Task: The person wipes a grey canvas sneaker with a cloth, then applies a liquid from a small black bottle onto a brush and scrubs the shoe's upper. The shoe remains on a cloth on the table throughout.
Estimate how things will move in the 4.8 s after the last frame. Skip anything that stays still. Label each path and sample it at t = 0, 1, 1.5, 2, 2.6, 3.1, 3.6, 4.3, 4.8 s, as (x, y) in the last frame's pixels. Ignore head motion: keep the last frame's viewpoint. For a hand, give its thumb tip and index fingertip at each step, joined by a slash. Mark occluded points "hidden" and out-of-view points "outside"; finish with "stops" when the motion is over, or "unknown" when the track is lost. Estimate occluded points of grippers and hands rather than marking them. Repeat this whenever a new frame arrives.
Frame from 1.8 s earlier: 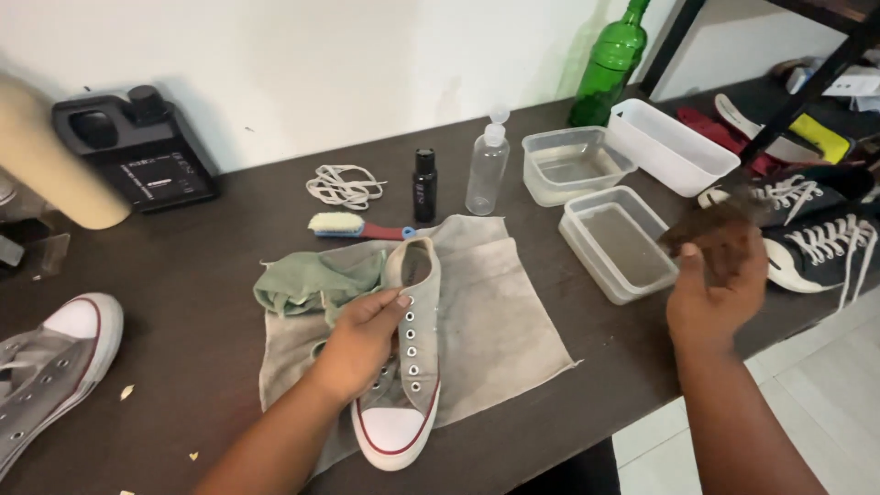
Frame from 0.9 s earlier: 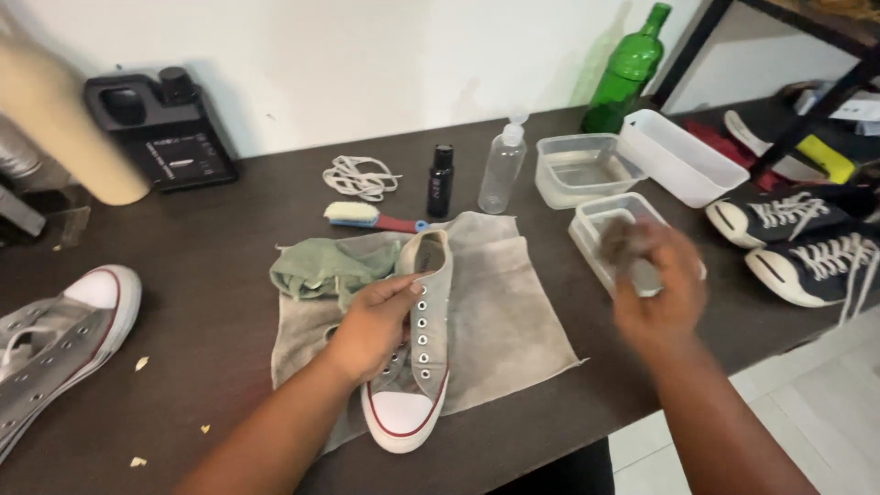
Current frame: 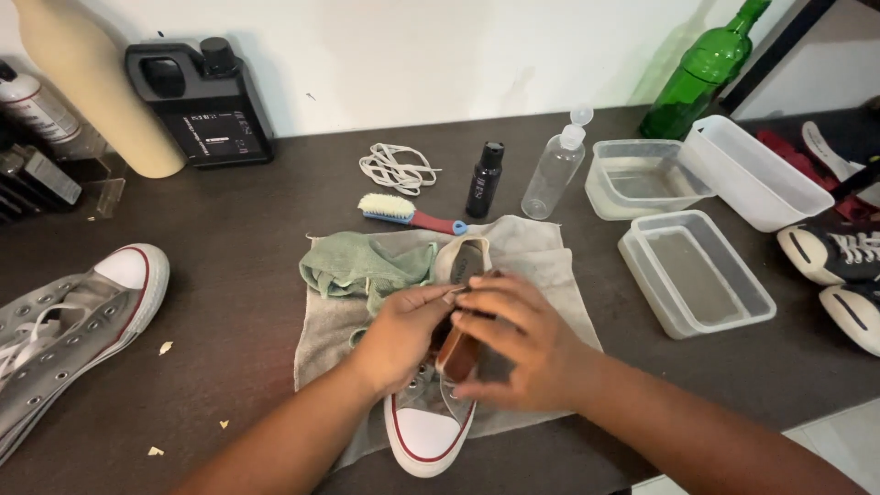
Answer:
brown wooden shoe brush: (465, 341) (459, 343) (499, 291) (502, 290) (459, 353) (487, 304) (491, 279) (493, 294) (486, 303)
left hand: (458, 292)/(476, 287) (450, 292)/(464, 286) (456, 291)/(473, 291) (455, 285)/(476, 299) (444, 283)/(463, 299) (449, 290)/(467, 299) stops
right hand: (448, 395)/(451, 321) (442, 397)/(444, 336) (465, 313)/(484, 266) (466, 308)/(486, 264) (438, 411)/(441, 350) (453, 336)/(462, 290) (465, 299)/(484, 256) (463, 308)/(478, 266) (448, 319)/(466, 276)

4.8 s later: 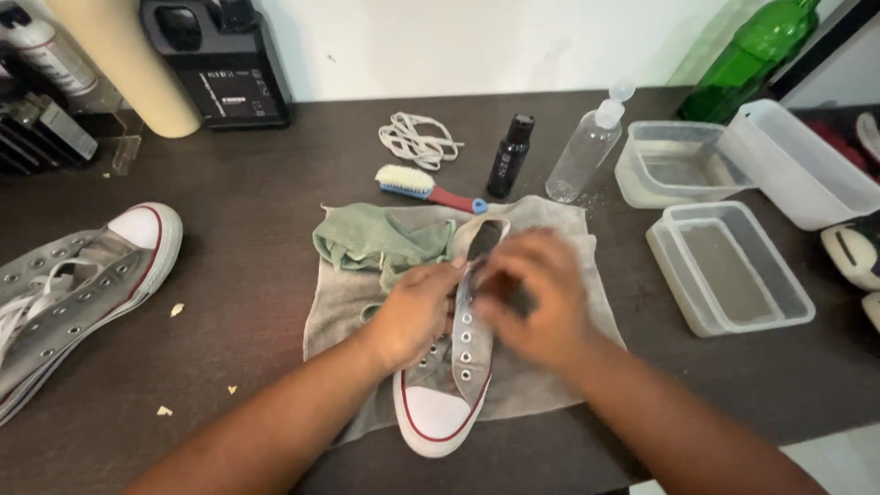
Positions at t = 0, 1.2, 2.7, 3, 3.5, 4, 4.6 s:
brown wooden shoe brush: (505, 289) (494, 316) (493, 348) (512, 280) (468, 335) (502, 297) (460, 335)
right hand: (464, 303)/(486, 259) (456, 341)/(466, 295) (465, 397)/(455, 344) (480, 294)/(498, 250) (453, 399)/(452, 337) (461, 316)/(473, 280) (424, 382)/(441, 333)

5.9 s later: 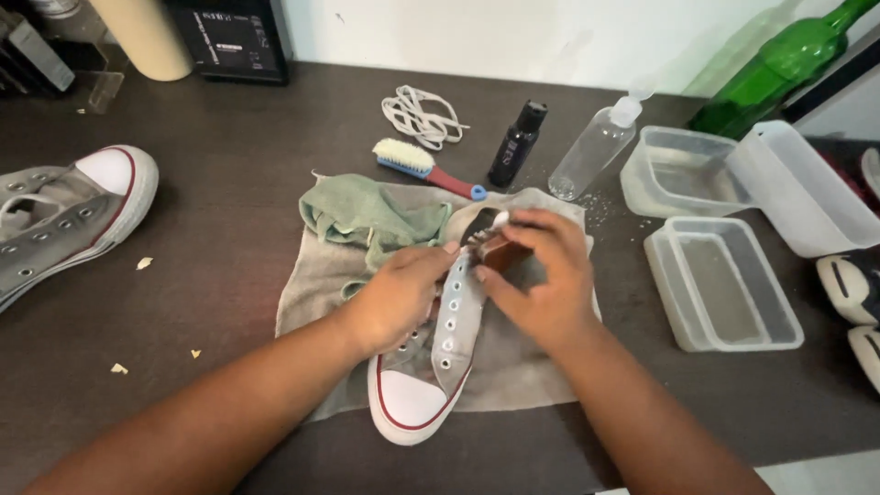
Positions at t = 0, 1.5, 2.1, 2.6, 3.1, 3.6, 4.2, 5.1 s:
brown wooden shoe brush: (500, 250) (501, 296) (477, 335) (513, 255) (455, 326) (489, 296) (455, 331) (508, 278)
right hand: (476, 268)/(507, 229) (465, 311)/(484, 269) (444, 376)/(450, 329) (482, 269)/(509, 233) (413, 360)/(431, 315) (454, 320)/(470, 279) (409, 364)/(428, 317) (469, 286)/(483, 259)

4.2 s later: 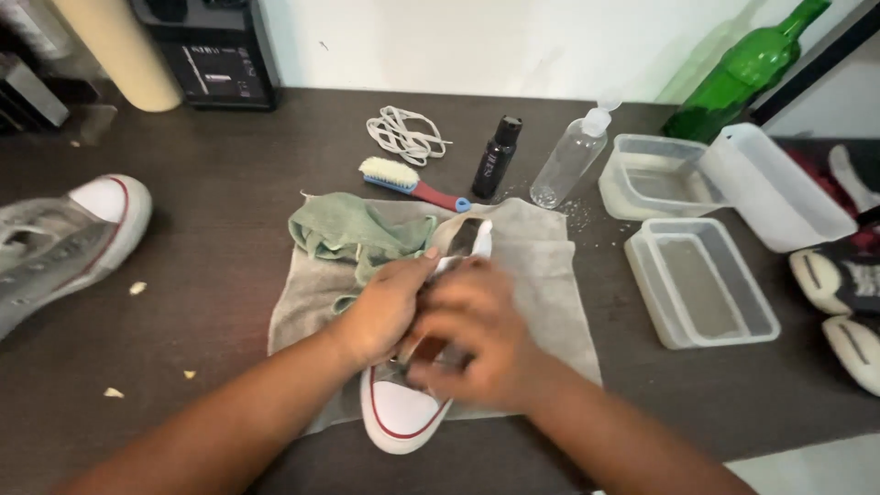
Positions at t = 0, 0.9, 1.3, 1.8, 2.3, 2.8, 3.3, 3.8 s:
brown wooden shoe brush: (440, 337) (488, 284) (496, 260) (451, 313) (461, 314) (488, 272) (427, 339) (485, 275)
right hand: (397, 370)/(414, 325) (453, 294)/(464, 267) (471, 273)/(490, 242) (413, 333)/(428, 304) (419, 335)/(431, 306) (457, 279)/(475, 250) (397, 385)/(404, 345) (454, 282)/(469, 257)

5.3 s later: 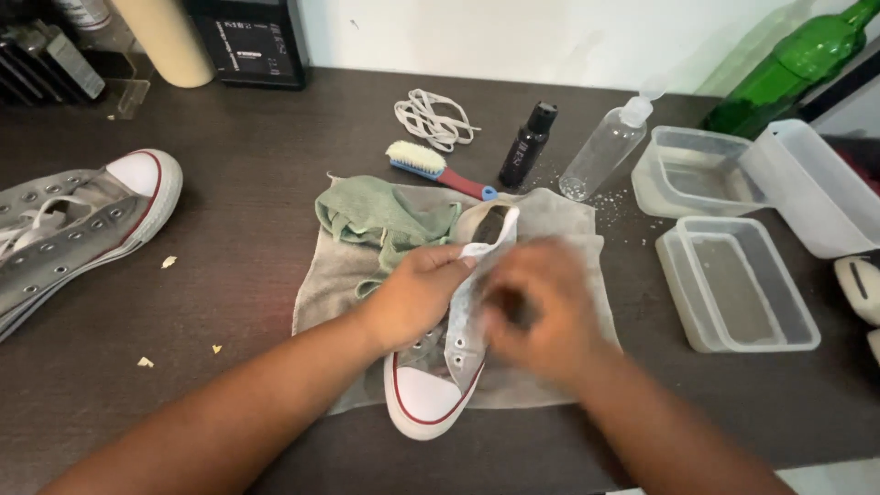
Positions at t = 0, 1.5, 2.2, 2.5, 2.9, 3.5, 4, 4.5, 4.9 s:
brown wooden shoe brush: (512, 302) (483, 349) (498, 304) (506, 277) (505, 278) (498, 310) (529, 262) (488, 331) (476, 323)
left hand: (475, 260)/(491, 278) (470, 262)/(475, 284) (470, 261)/(491, 260) (472, 262)/(493, 261) (467, 262)/(490, 262) (458, 254)/(474, 265) (475, 256)/(489, 265) (478, 251)/(496, 271) (488, 247)/(503, 267)
right hand: (482, 303)/(487, 293) (462, 374)/(454, 339) (469, 320)/(481, 283) (473, 311)/(483, 274) (480, 295)/(497, 252) (458, 335)/(467, 302) (495, 273)/(518, 240) (464, 383)/(466, 338) (447, 373)/(456, 332)

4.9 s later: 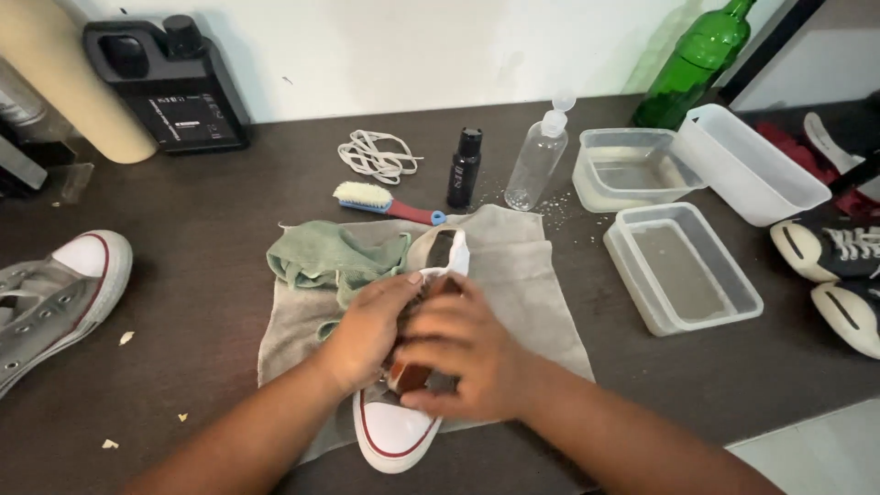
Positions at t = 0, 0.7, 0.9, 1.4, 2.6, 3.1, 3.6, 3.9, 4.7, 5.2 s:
brown wooden shoe brush: (419, 346) (431, 337) (476, 269) (422, 353) (446, 303) (449, 303) (419, 344) (423, 342) (432, 331) (463, 266)
left hand: (427, 271)/(446, 286) (420, 266)/(433, 292) (421, 266)/(429, 294) (413, 268)/(423, 303) (417, 274)/(438, 286) (420, 263)/(441, 285) (416, 268)/(435, 289) (414, 268)/(429, 291) (412, 269)/(421, 296) (421, 260)/(440, 288)
right hand: (397, 401)/(401, 358) (389, 377)/(401, 342) (445, 279)/(464, 251) (398, 403)/(394, 366) (409, 317)/(418, 293) (413, 311)/(424, 287) (389, 389)/(395, 347) (388, 385)/(395, 348) (405, 364)/(409, 336) (438, 281)/(457, 247)

